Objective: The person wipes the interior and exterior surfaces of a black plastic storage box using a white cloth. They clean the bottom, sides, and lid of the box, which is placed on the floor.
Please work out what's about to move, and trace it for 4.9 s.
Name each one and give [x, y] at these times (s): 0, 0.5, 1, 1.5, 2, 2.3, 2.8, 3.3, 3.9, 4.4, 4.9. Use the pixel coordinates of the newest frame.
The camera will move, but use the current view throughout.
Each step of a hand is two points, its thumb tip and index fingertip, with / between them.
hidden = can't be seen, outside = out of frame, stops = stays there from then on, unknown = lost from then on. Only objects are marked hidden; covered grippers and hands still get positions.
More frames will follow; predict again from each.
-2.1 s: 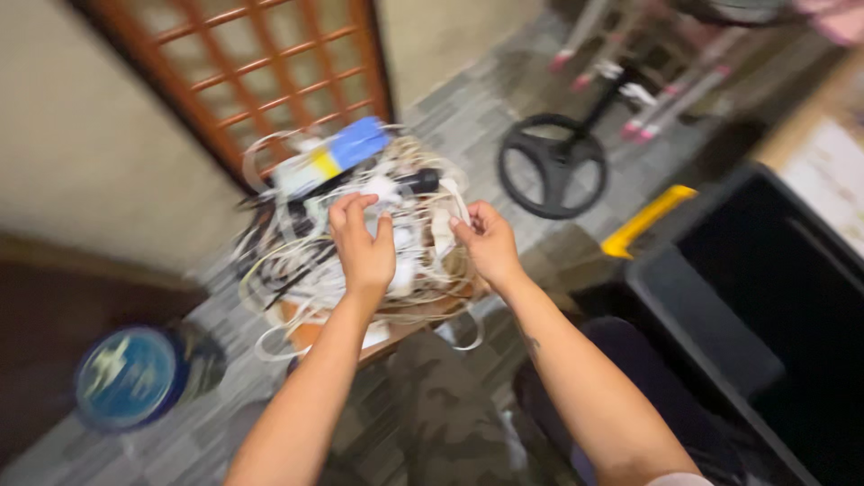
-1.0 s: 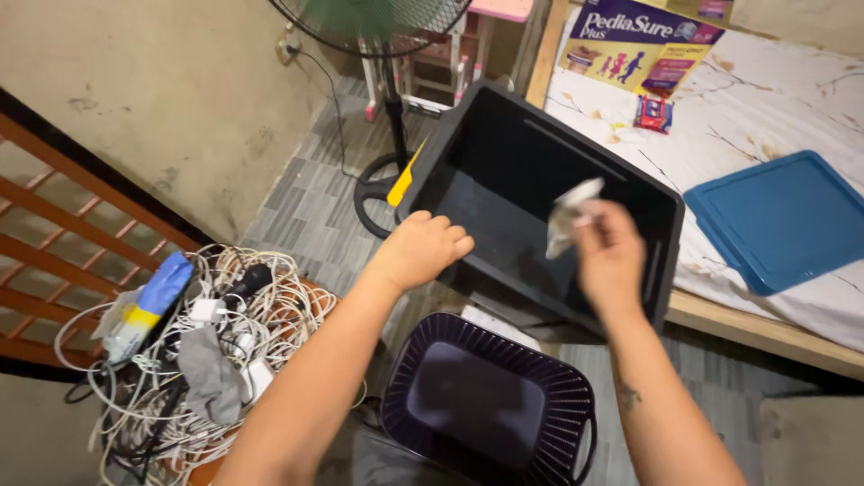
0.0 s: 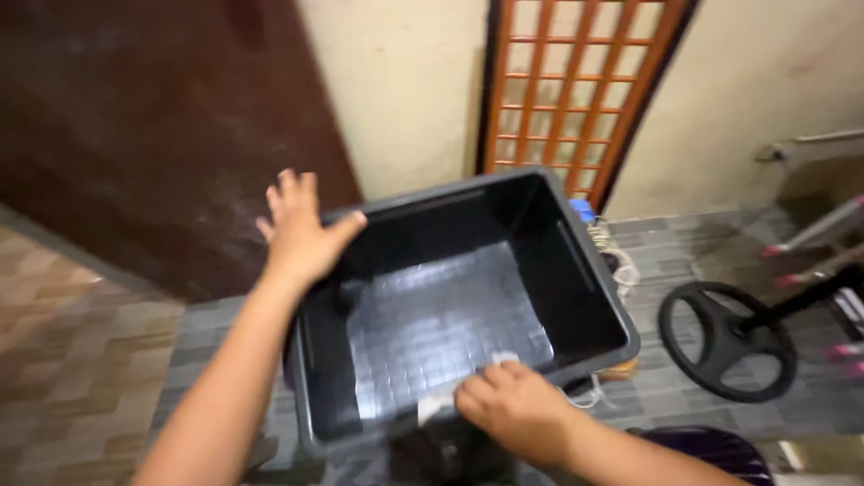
black plastic storage box: [452, 308] [430, 359] [429, 366] [435, 351] [448, 338] [441, 340] [415, 350] [448, 364] [440, 374] [427, 371] [426, 360]
white cloth: [452, 394] [427, 452] [408, 303] [364, 397] [360, 335] [360, 380] [358, 360] [380, 423] [375, 418] [435, 314] [490, 279]
left hand: [364, 220]/[305, 170] [381, 303]/[378, 238] [348, 299]/[379, 246] [348, 252]/[357, 218] [361, 263]/[375, 239] [359, 302]/[387, 282] [334, 295]/[365, 275] [388, 329]/[417, 315] [380, 332]/[404, 315] [373, 310]/[400, 269] [371, 315]/[399, 271]
right hand: [485, 417]/[465, 394] [451, 479]/[441, 452] [417, 323]/[406, 304] [384, 421]/[365, 409] [364, 361]/[353, 331] [384, 410]/[352, 396] [361, 377]/[345, 342] [414, 423]/[379, 430] [396, 418]/[370, 415] [414, 361]/[421, 328] [475, 308]/[492, 277]

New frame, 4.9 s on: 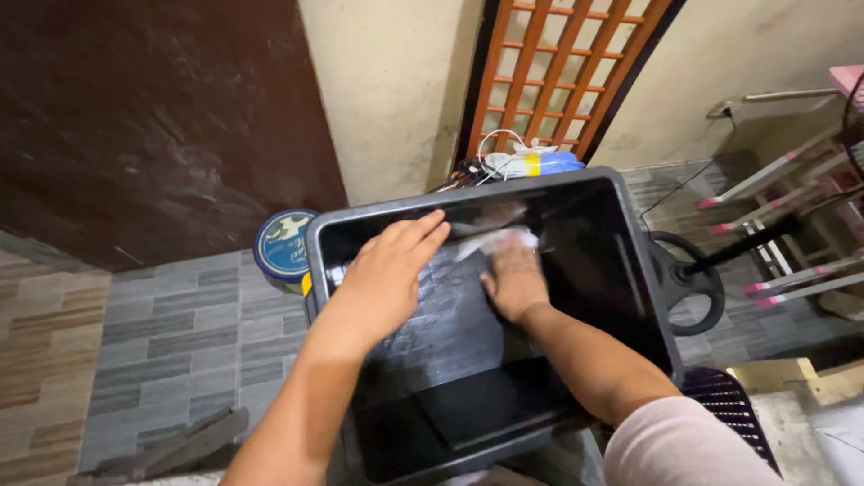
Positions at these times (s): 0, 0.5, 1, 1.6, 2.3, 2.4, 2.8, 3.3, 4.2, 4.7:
black plastic storage box: [486, 321] [477, 321] [477, 323] [474, 323] [487, 329] [485, 326] [486, 315] [484, 315] [478, 314] [474, 304]
white cloth: [497, 243] [508, 266] [528, 334] [475, 355] [491, 264] [434, 335] [512, 243] [559, 194] [523, 238] [567, 193]
left hand: [408, 278]/[442, 228] [399, 269]/[432, 227] [405, 279]/[437, 230] [406, 273]/[441, 225] [409, 259]/[444, 217] [405, 254]/[439, 213] [410, 241]/[432, 199] [409, 236]/[430, 200] [414, 256]/[440, 235] [412, 241]/[429, 199]
right hand: [483, 273]/[498, 241] [501, 308]/[523, 277] [521, 345]/[533, 348] [484, 354]/[485, 353] [477, 307]/[473, 268] [458, 365]/[431, 336] [491, 266]/[511, 234] [495, 227]/[551, 191] [525, 273]/[520, 241] [563, 240]/[565, 193]

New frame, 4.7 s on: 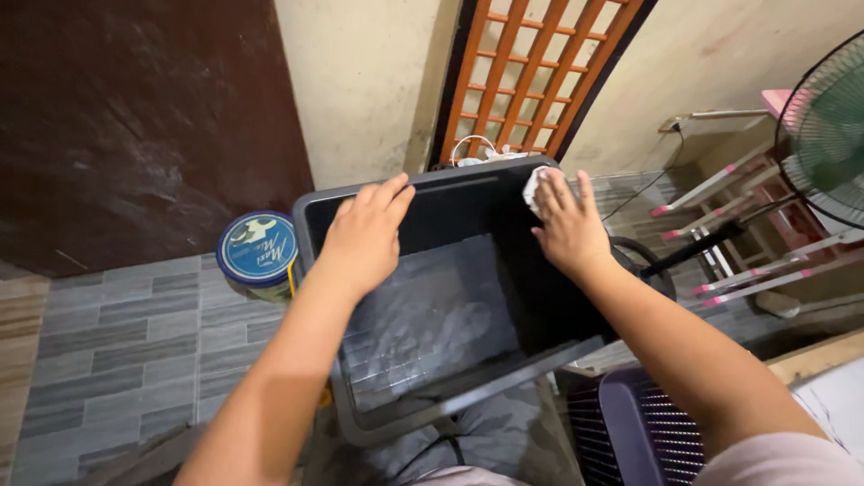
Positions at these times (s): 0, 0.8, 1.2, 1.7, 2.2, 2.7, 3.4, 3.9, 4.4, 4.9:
black plastic storage box: [452, 294] [460, 313] [459, 311] [468, 320] [464, 318] [464, 317] [465, 322] [445, 319] [452, 316] [441, 317]
white cloth: [539, 189] [491, 235] [510, 298] [492, 331] [453, 368] [423, 416] [551, 366] [524, 341] [599, 372] [584, 342]
left hand: [391, 232]/[408, 190] [392, 246]/[393, 190] [403, 254]/[411, 198] [415, 260]/[425, 198] [406, 252]/[415, 197] [445, 311]/[475, 257] [439, 306]/[461, 239] [412, 302]/[431, 238] [384, 275]/[393, 210] [375, 261]/[368, 187]
right hand: [535, 234]/[537, 189] [504, 266]/[491, 239] [515, 344]/[501, 300] [483, 348]/[486, 355] [473, 381]/[466, 382] [458, 447]/[436, 431] [549, 397]/[558, 381] [517, 353]/[535, 357] [613, 419]/[607, 378] [605, 378]/[590, 347]

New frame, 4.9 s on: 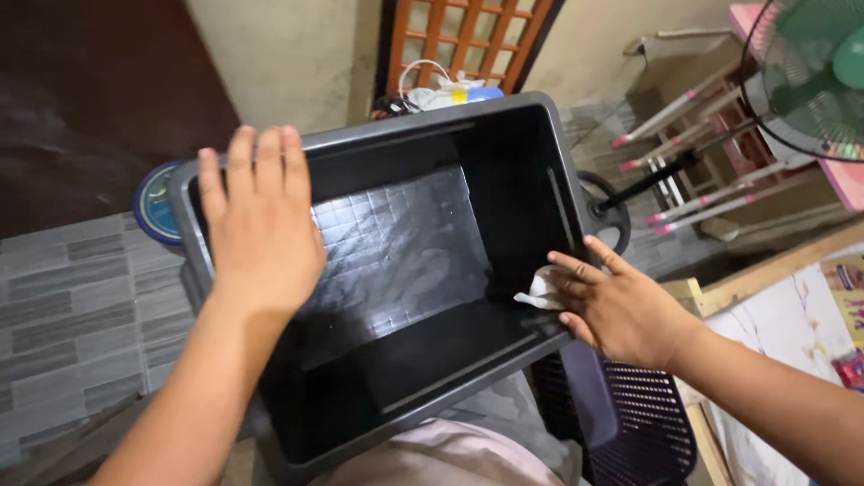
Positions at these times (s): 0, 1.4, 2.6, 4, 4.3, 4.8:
black plastic storage box: [389, 277] [431, 260] [436, 255] [438, 262] [432, 259] [423, 259]
white cloth: [544, 289] [252, 148] [253, 247] [291, 360] [296, 429] [503, 314]
left hand: [308, 218]/[287, 129] [113, 95]/[252, 121] [172, 246]/[138, 165] [205, 277]/[149, 185] [209, 272]/[161, 180] [224, 247]/[180, 154]
right hand: [566, 324]/[551, 293] [259, 225]/[225, 170] [255, 251]/[230, 243] [292, 396]/[298, 380] outside/[291, 456] [519, 365]/[506, 320]

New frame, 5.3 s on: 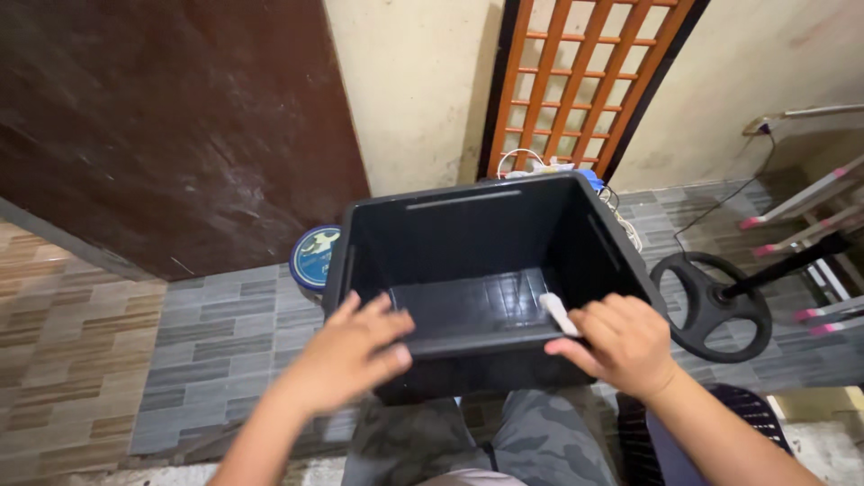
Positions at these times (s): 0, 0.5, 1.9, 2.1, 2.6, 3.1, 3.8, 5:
white cloth: [559, 313] [461, 215] [543, 207] [567, 211] [577, 308] [682, 226] [617, 316] [334, 331]
left hand: [403, 361]/[405, 326] [441, 359]/[420, 343] [468, 343]/[463, 325] [472, 339]/[473, 334] [469, 386]/[473, 361] [455, 348]/[438, 329] [461, 408]/[473, 341] [483, 413]/[494, 339]
right hand: [548, 348]/[573, 318] [485, 241]/[482, 226] [566, 247]/[547, 209] [576, 257]/[565, 210] [579, 284]/[586, 279] [697, 225]/[699, 217] [637, 324]/[613, 295] [331, 344]/[313, 334]

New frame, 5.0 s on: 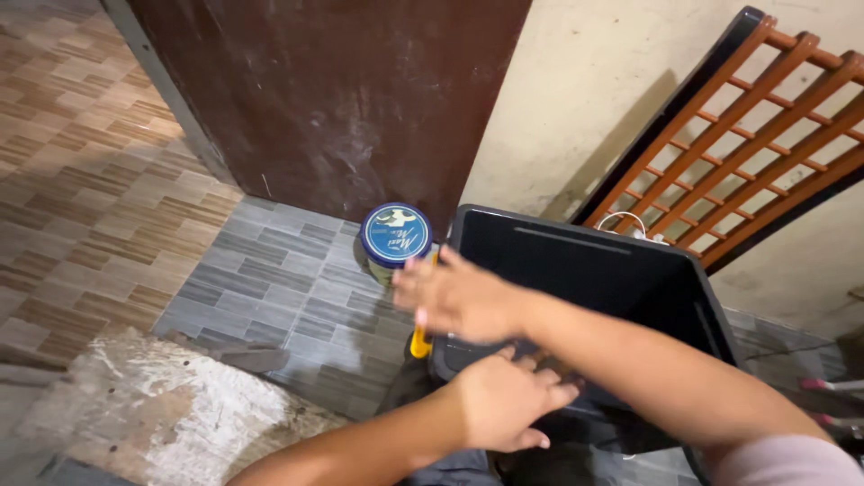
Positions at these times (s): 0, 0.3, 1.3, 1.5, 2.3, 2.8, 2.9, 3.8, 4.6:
black plastic storage box: [581, 324] [581, 327] [591, 330] [596, 330] [580, 325] [580, 333] [582, 328] [469, 303] [481, 295]
white cloth: [421, 308] [448, 260] [476, 237] [473, 267] [652, 244] [708, 328] [715, 380] [708, 330] [692, 316]
left hand: [538, 449]/[575, 383] [538, 460]/[576, 389] [537, 480]/[578, 397] outside/[579, 405] [527, 468]/[565, 390] [526, 461]/[564, 386] [530, 456]/[567, 383] [387, 348]/[401, 346] [407, 322]/[418, 323]
right hand: [418, 319]/[398, 302] [448, 245]/[421, 212] [483, 233]/[485, 231] [470, 267]/[469, 261] [658, 242]/[660, 239] [723, 343]/[714, 334] [720, 387]/[724, 386] [715, 340]/[716, 331] [689, 334]/[692, 328]

